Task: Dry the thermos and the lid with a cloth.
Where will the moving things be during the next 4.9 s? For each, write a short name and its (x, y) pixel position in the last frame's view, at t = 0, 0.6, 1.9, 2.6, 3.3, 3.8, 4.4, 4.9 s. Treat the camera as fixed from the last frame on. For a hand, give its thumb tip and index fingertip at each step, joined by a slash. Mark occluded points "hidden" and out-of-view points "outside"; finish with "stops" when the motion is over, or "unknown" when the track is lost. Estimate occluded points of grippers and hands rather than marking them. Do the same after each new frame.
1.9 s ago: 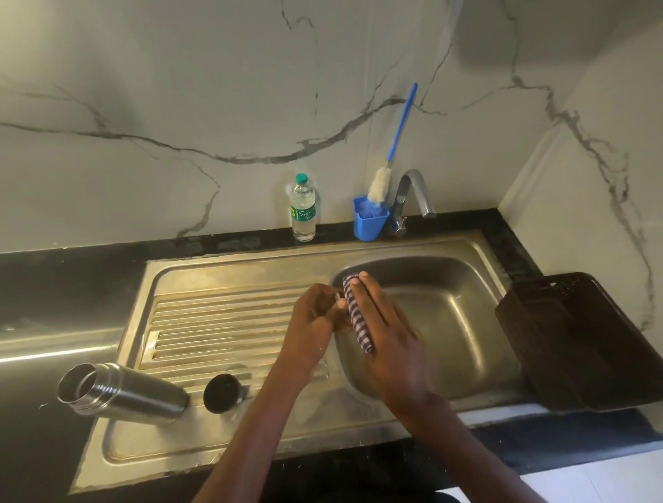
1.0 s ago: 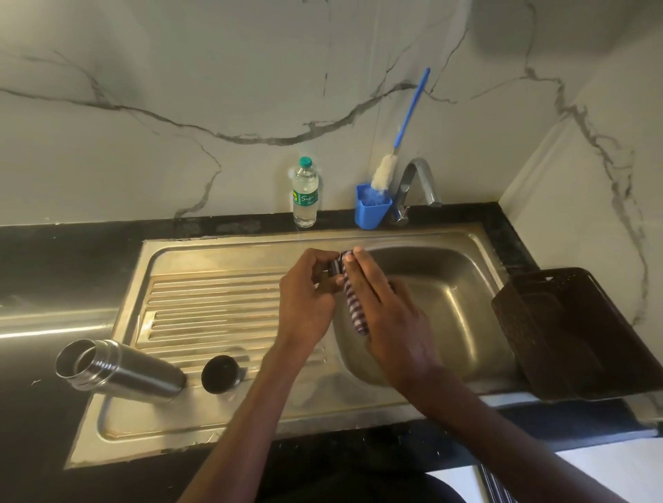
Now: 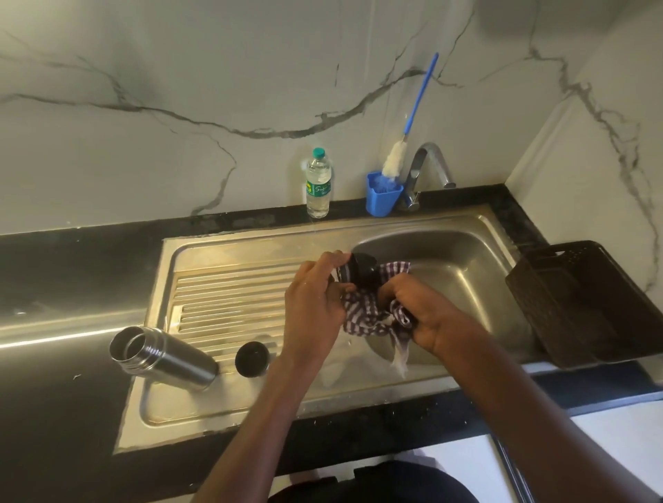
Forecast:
black thermos stopper lid: (358, 271) (363, 263) (376, 243) (373, 243) (370, 241) (351, 238) (362, 236) (386, 229)
purple checkered cloth: (377, 309) (405, 278) (414, 255) (413, 238) (407, 251) (385, 269) (404, 252) (407, 251)
left hand: (332, 284)/(341, 258) (352, 273)/(358, 268) (360, 241)/(366, 249) (366, 252)/(381, 238) (361, 257)/(377, 240) (343, 253)/(361, 245) (348, 241)/(359, 244) (374, 240)/(383, 217)
right hand: (383, 310)/(368, 300) (405, 282)/(400, 252) (406, 263)/(403, 232) (415, 245)/(404, 216) (408, 256)/(396, 230) (386, 269)/(384, 232) (405, 250)/(401, 221) (395, 234)/(385, 219)

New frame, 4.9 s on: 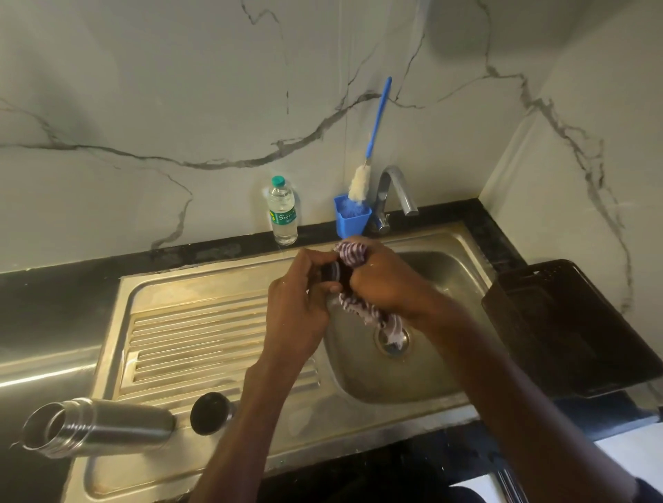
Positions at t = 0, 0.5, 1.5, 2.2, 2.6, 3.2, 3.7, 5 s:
black thermos stopper lid: (338, 273) (341, 273) hidden (353, 300) (313, 289) (313, 299) (316, 303) (348, 298)
purple checkered cloth: (363, 296) (366, 310) (345, 301) (379, 324) (382, 302) (352, 311) (345, 330) (379, 323)
left hand: (327, 284)/(333, 260) (326, 296)/(331, 269) (334, 315)/(344, 314) (339, 318)/(339, 295) (300, 300)/(305, 288) (309, 303)/(323, 296) (296, 291)/(315, 294) (340, 311)/(337, 287)
right hand: (349, 277)/(337, 261) (369, 313)/(349, 306) (347, 321)/(341, 277) (380, 325)/(357, 307) (376, 294)/(375, 274) (345, 323)/(333, 289) (341, 338)/(329, 300) (372, 323)/(348, 313)

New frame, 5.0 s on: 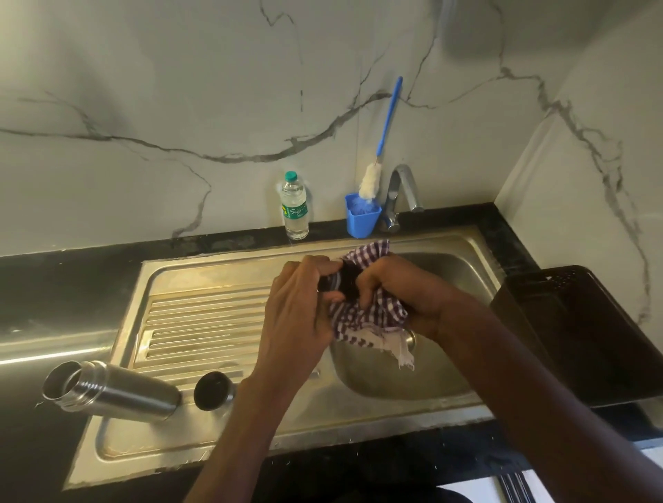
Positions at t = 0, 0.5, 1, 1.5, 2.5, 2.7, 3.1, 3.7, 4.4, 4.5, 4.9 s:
black thermos stopper lid: (342, 281) (325, 286) (367, 267) (349, 287) (333, 281) (303, 283) (254, 356) (275, 368) stops
purple checkered cloth: (370, 307) (344, 278) (387, 300) (360, 293) (367, 265) (335, 304) (317, 352) (325, 363) (377, 303) (395, 300) (506, 304)
left hand: (332, 292)/(332, 270) (312, 284)/(323, 288) (367, 284)/(359, 261) (341, 271)/(353, 281) (337, 297)/(323, 277) (309, 305)/(306, 278) (280, 369)/(257, 337) (286, 379)/(268, 353) (381, 289)/(346, 273) (400, 290)/(375, 277) (495, 287)/(496, 279)
right hand: (364, 307)/(340, 295) (350, 303)/(331, 258) (394, 297)/(374, 284) (382, 305)/(360, 252) (373, 288)/(346, 241) (353, 310)/(317, 262) (314, 360)/(307, 339) (316, 360)/(317, 353) (383, 285)/(378, 281) (414, 282)/(401, 278) (548, 288)/(544, 277)

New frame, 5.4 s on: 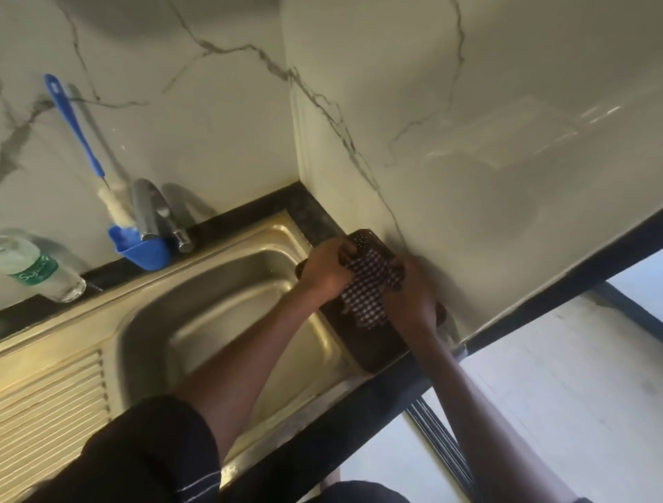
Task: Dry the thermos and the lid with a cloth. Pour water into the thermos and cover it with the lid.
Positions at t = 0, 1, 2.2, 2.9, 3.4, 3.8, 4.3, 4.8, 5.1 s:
purple checkered cloth: (369, 284) (366, 299) stops
clear plastic water bottle: (36, 270) (36, 270) (57, 307) (99, 441) (46, 468) outside outside outside outside
teal bottle cap: outside outside (38, 255) (18, 395) (39, 495) outside stops
left hand: (345, 274)/(354, 253) (67, 386)/(34, 363) (38, 368)/(29, 366) (31, 404)/(36, 378) outside outside outside outside outside
right hand: (389, 285)/(387, 267) (92, 360)/(89, 336) (25, 313)/(56, 294) (45, 462)/(61, 448) outside/(52, 455) outside outside outside outside

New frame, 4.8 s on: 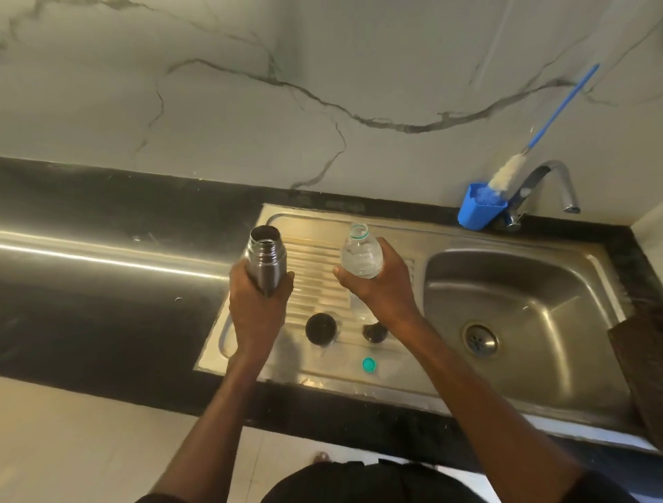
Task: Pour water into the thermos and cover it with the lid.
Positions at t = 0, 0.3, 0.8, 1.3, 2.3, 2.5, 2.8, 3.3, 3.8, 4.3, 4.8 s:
clear plastic water bottle: (363, 270) (427, 244) (558, 166) (602, 145) (633, 116) (636, 111) (635, 106) (642, 97) (644, 98) (657, 101) (661, 108)
stainless steel thermos: (266, 278) (327, 239) (437, 220) (465, 199) (474, 188) (473, 186) (475, 186) (479, 180) (476, 182) (476, 187) (469, 195)
left hand: (293, 278)/(257, 261) (355, 246)/(325, 217) (462, 229)/(436, 199) (499, 202)/(468, 172) (509, 189)/(477, 159) (509, 187)/(477, 155) (506, 186)/(476, 157) (511, 180)/(481, 149) (508, 181)/(479, 150) (511, 186)/(480, 151) (500, 195)/(470, 165)
right hand: (333, 269)/(355, 244) (399, 233)/(420, 215) (516, 182)/(547, 144) (554, 165)/(582, 118) (574, 135)/(604, 73) (576, 128)/(605, 66) (577, 125)/(607, 64) (583, 119)/(610, 55) (584, 121)/(611, 54) (590, 125)/(623, 54) (586, 133)/(614, 61)

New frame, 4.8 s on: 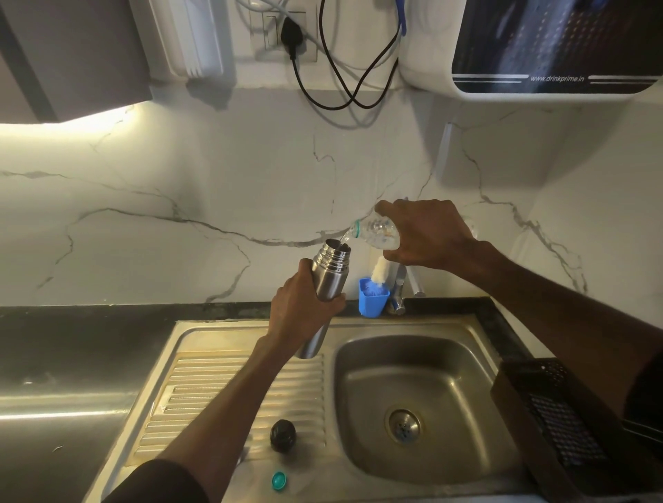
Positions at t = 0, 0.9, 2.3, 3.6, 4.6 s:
clear plastic water bottle: (409, 233) (407, 231) (396, 231) (407, 235) (378, 238)
stainless steel thermos: (323, 298) (322, 298) (313, 297) (321, 299) (291, 305)
left hand: (343, 296)/(317, 276) (342, 297)/(316, 278) (334, 296)/(308, 278) (342, 300)/(317, 278) (311, 306)/(288, 283)
right hand: (379, 249)/(381, 207) (377, 248)/(376, 205) (366, 246)/(364, 201) (376, 250)/(372, 206) (351, 256)/(345, 212)

